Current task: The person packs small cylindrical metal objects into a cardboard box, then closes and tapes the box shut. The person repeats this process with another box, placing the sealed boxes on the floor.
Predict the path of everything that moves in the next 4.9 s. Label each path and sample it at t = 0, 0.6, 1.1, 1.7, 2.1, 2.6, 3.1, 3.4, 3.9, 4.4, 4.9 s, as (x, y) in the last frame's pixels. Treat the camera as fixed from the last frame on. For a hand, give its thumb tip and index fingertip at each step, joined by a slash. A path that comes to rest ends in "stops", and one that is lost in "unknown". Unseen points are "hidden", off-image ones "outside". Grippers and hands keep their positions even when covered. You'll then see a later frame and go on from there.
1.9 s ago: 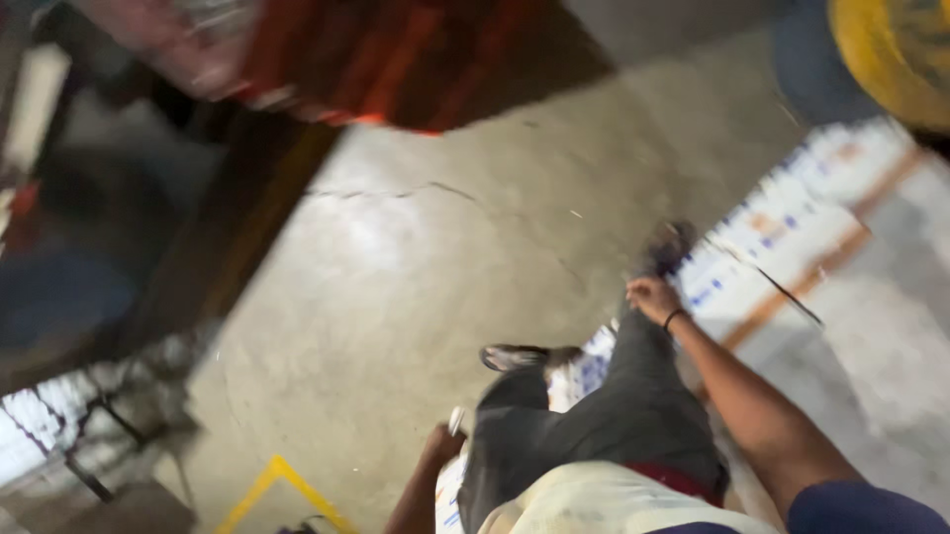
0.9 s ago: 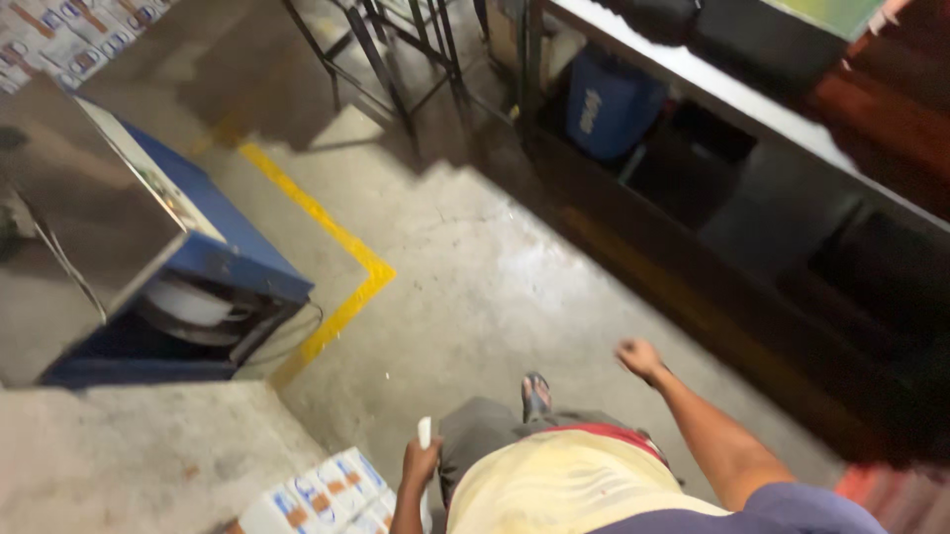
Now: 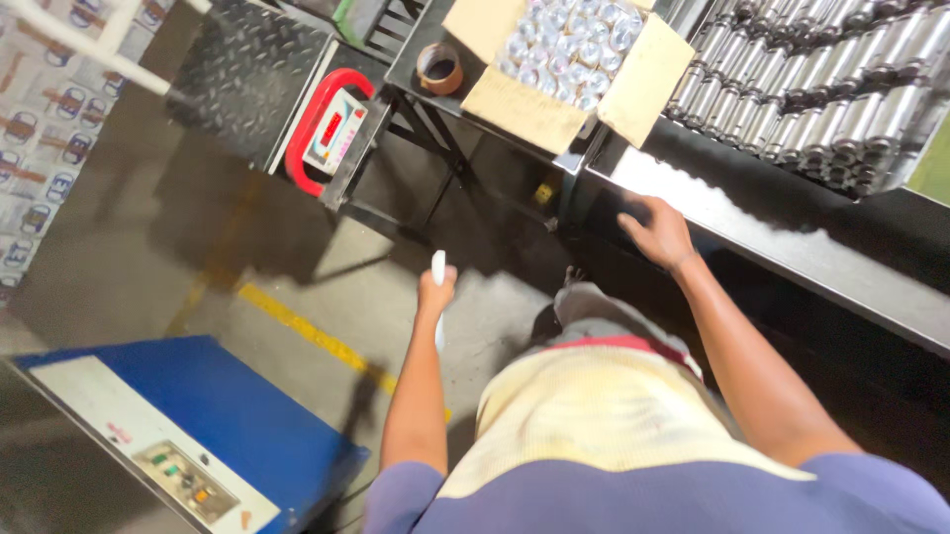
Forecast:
white cardboard box of metal cylinders: (567, 56) (569, 56) (560, 97) (540, 119) (538, 127) (551, 138) (561, 117) (557, 140) (554, 142) (547, 135) (546, 132)
nearly empty brown tape roll: (439, 68) (439, 68) (439, 68) (439, 68) (439, 68) (439, 68) (434, 88) (566, 105) (567, 117) (550, 130) (505, 226)
rolled white plastic sheet: (438, 282) (463, 114) (476, 145) (442, 92) (500, 141) (519, 163) (519, 167) (524, 178) (525, 176) (520, 170) (493, 263)
left hand: (463, 259)/(459, 271) (494, 118)/(488, 91) (497, 142)/(494, 144) (478, 118)/(437, 63) (535, 151)/(547, 111) (544, 171)/(550, 137) (552, 171)/(557, 138) (551, 176)/(558, 149) (547, 182)/(553, 149) (563, 171)/(539, 146) (511, 257)/(499, 255)
right hand: (616, 218)/(625, 193) (588, 185)/(594, 144) (588, 190)/(588, 209) (524, 193)/(558, 142) (576, 187)/(628, 175) (563, 167)/(573, 127) (456, 112)/(456, 103) (564, 137)/(579, 122) (557, 106)/(564, 102) (555, 74)/(569, 83) (515, 81)/(544, 88)

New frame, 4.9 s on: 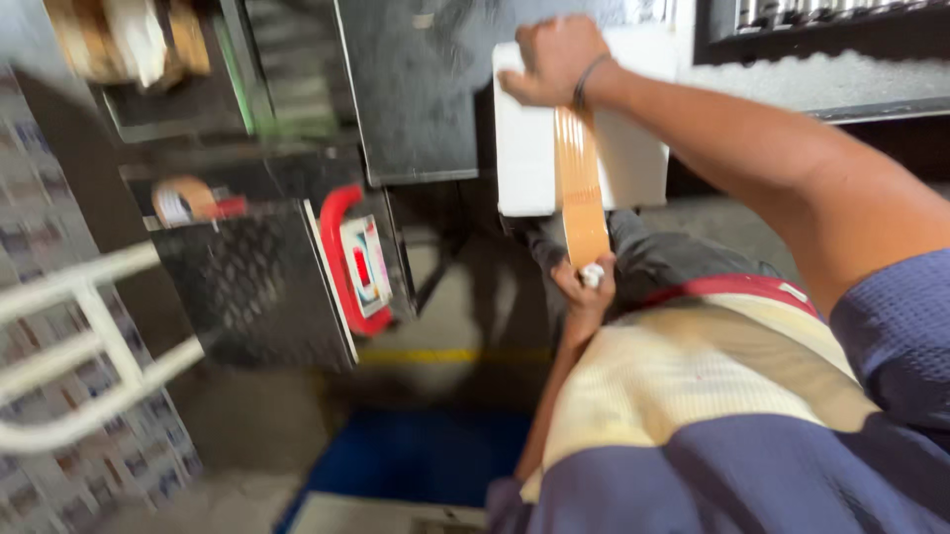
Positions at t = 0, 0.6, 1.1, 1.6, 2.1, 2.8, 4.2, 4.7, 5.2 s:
white cardboard box of metal cylinders: (582, 126) (583, 127) (589, 127) (589, 127) (589, 127) (603, 153) hidden (606, 160) (603, 167)
nearly empty brown tape roll: (588, 245) (582, 247) (588, 234) (602, 223) (611, 217) (598, 233) (590, 249) (586, 244) (583, 240)
rolled white plastic sheet: (591, 276) (581, 278) (583, 260) (590, 256) (598, 250) (529, 135) hidden (537, 151) (515, 144)
left hand: (605, 259)/(590, 263) (603, 256)/(590, 255) (606, 239)/(592, 227) (604, 233)/(598, 202) (613, 245)/(607, 217) (611, 106)/(600, 88) unknown
right hand: (496, 77)/(529, 53) (497, 71)/(520, 40) (568, 160)/(580, 162) (585, 245)/(592, 225) (593, 235)/(600, 214) (585, 216)/(606, 213) (570, 236)/(587, 209) (562, 228)/(598, 191) (563, 243)/(587, 219)

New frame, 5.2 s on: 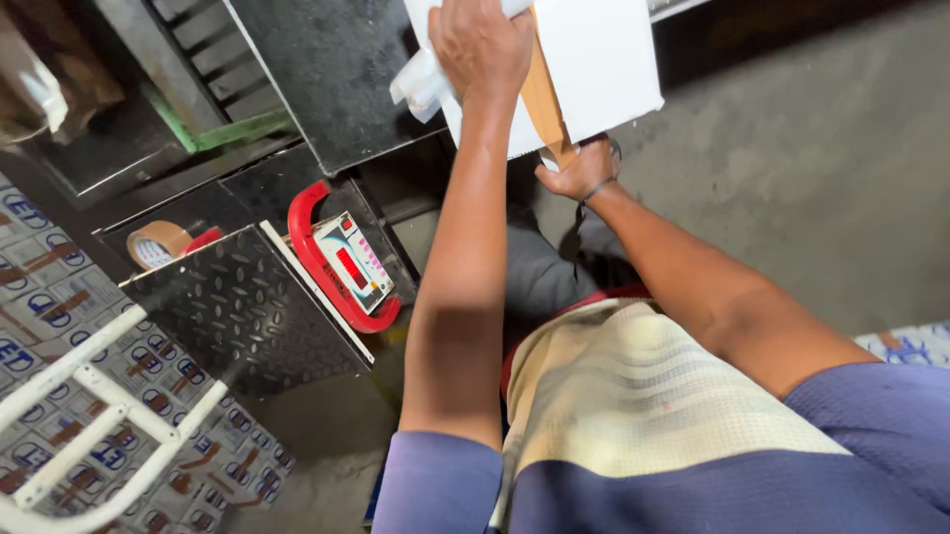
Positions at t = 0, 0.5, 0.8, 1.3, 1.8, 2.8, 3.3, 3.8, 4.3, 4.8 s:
white cardboard box of metal cylinders: (546, 62) (542, 42) (548, 6) outside (517, 11) stops
nearly empty brown tape roll: (561, 157) (555, 192) (597, 154) (605, 98) (541, 165) hidden hidden hidden hidden hidden
full brown tape roll: (159, 246) (159, 246) (159, 246) (159, 246) (159, 246) hidden hidden hidden (291, 240) (490, 295)
rolled white plastic sheet: (445, 67) (455, 38) outside (513, 121) (501, 317) (513, 367) (555, 351) (645, 340) (403, 311) (488, 303)
left hand: (511, 14)/(499, 1) outside outside (564, 95)/(547, 18) (504, 293)/(512, 305) (506, 346)/(511, 347) (532, 339)/(551, 328) (627, 319)/(632, 311) (406, 291)/(383, 289) (532, 300)/(484, 272)
right hand: (541, 166)/(561, 131) (530, 205)/(546, 177) (580, 179)/(590, 162) (585, 122)/(589, 101) (546, 186)/(538, 171) (465, 189)/(461, 181) (195, 190)/(174, 190) unknown

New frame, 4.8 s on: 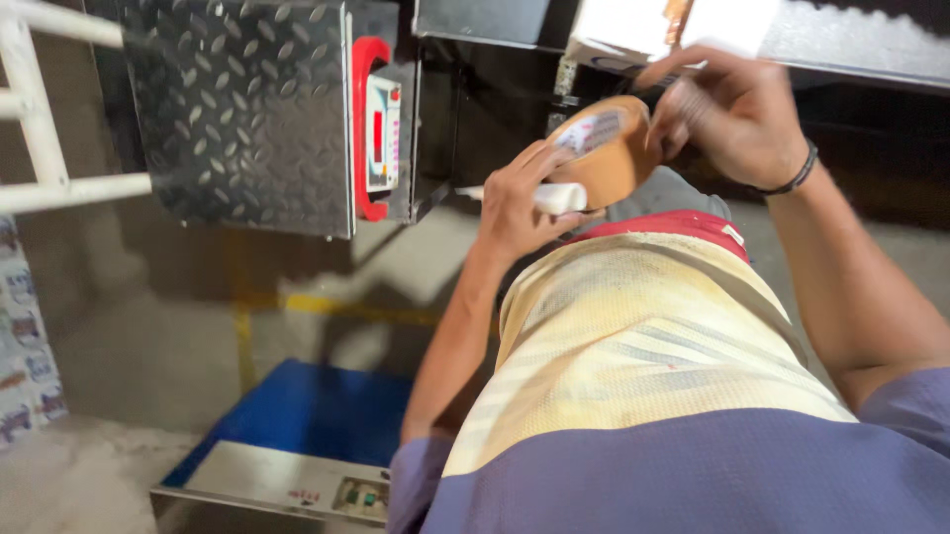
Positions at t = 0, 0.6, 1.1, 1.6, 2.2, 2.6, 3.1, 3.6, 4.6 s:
full brown tape roll: (601, 151) (724, 105) (785, 77) (727, 44) (738, 24) (713, 31) (716, 42) (708, 46) (755, 24)
rolled white plastic sheet: (549, 197) (624, 203) (701, 194) (646, 148) (640, 124) (633, 126) (638, 135) (641, 135) (654, 136)
left hand: (588, 214)/(571, 157) (688, 210)/(648, 148) (735, 174)/(725, 152) (690, 137)/(685, 120) (677, 118)/(683, 93) (682, 121)/(674, 94) (675, 125)/(674, 102) (683, 129)/(679, 102) (686, 128)/(682, 92)
right hand: (670, 107)/(657, 96) (706, 183)/(686, 136) (763, 159)/(736, 100) (707, 112)/(679, 72) (708, 95)/(690, 59) (690, 96)/(674, 49) (688, 105)/(672, 68) (682, 108)/(666, 58) (748, 94)/(768, 51)

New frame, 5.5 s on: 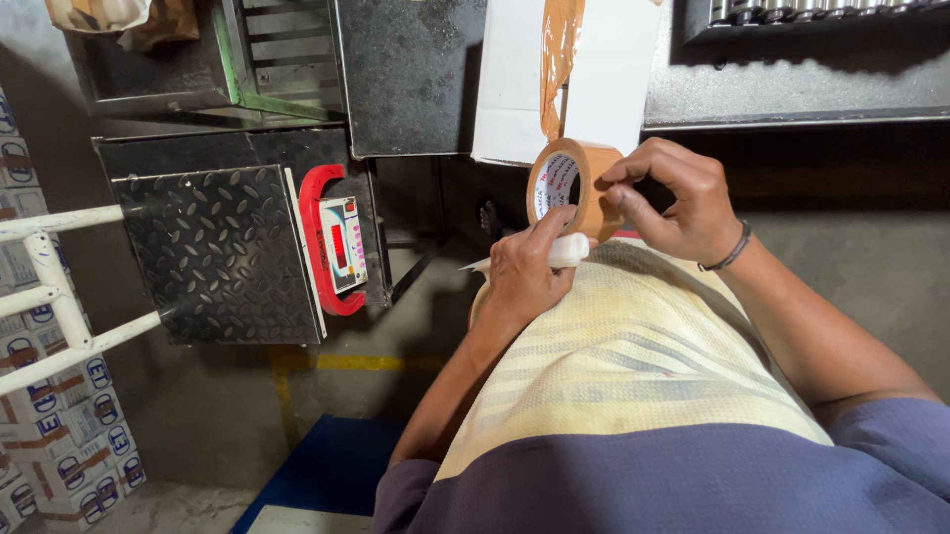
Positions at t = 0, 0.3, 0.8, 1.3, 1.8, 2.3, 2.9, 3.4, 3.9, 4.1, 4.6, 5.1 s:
full brown tape roll: (576, 190) (576, 189) (570, 192) (570, 194) (571, 195) (571, 202) (573, 209) (547, 222) (540, 207) (545, 206) (558, 202) (456, 174)
rolled white plastic sheet: (561, 252) (565, 251) (568, 251) (574, 253) (573, 250) (566, 236) (551, 245) (528, 266) (513, 244) (508, 240) (494, 228) (462, 254)
left hand: (582, 249)/(573, 207) (584, 250)/(575, 206) (588, 247)/(573, 206) (588, 252)/(580, 208) (587, 251)/(577, 207) (597, 234)/(574, 209) (597, 257)/(569, 237) (570, 252)/(551, 243) (565, 182)/(548, 184) (557, 187)/(541, 187) (516, 219)/(507, 211) (477, 236)/(472, 230)
right hand: (608, 191)/(612, 182) (599, 202)/(606, 192) (603, 198)/(610, 189) (607, 191)/(608, 190) (603, 196)/(609, 190) (615, 200)/(622, 192) (589, 133)/(590, 131) (559, 10)/(568, 5) (505, 34)/(512, 2) (533, 125)/(535, 126) (538, 169)/(544, 177) (445, 220)/(452, 202)

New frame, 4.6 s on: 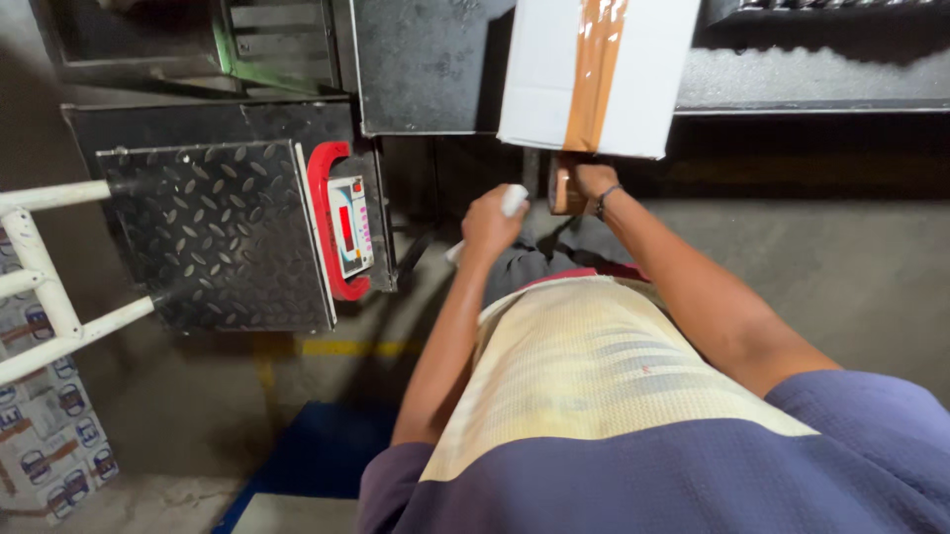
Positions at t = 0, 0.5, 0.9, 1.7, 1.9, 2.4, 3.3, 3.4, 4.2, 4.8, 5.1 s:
white cardboard box of metal cylinders: (597, 67) (597, 67) (597, 67) (489, 112) (376, 170) (241, 212) (354, 230) (459, 290) outside outside outside
full brown tape roll: (566, 185) (465, 154) (400, 98) (377, 96) (377, 96) (377, 96) (377, 96) hidden hidden hidden hidden
rolled white plastic sheet: (502, 211) (467, 237) (541, 211) (473, 234) (408, 274) (360, 317) (496, 325) (514, 326) outside outside hidden
left hand: (525, 202)/(515, 193) (483, 219)/(477, 212) (522, 130)/(523, 147) (476, 228)/(488, 230) (420, 269)/(414, 265) (323, 293)/(329, 294) (404, 289)/(405, 280) (503, 325)/(505, 313) outside outside outside
right hand: (546, 150)/(550, 159) (453, 201)/(460, 183) (435, 144)/(405, 141) outside (316, 29)/(322, 50) (243, 137)/(257, 130) (236, 238)/(256, 247) (374, 331)/(391, 334) outside outside outside

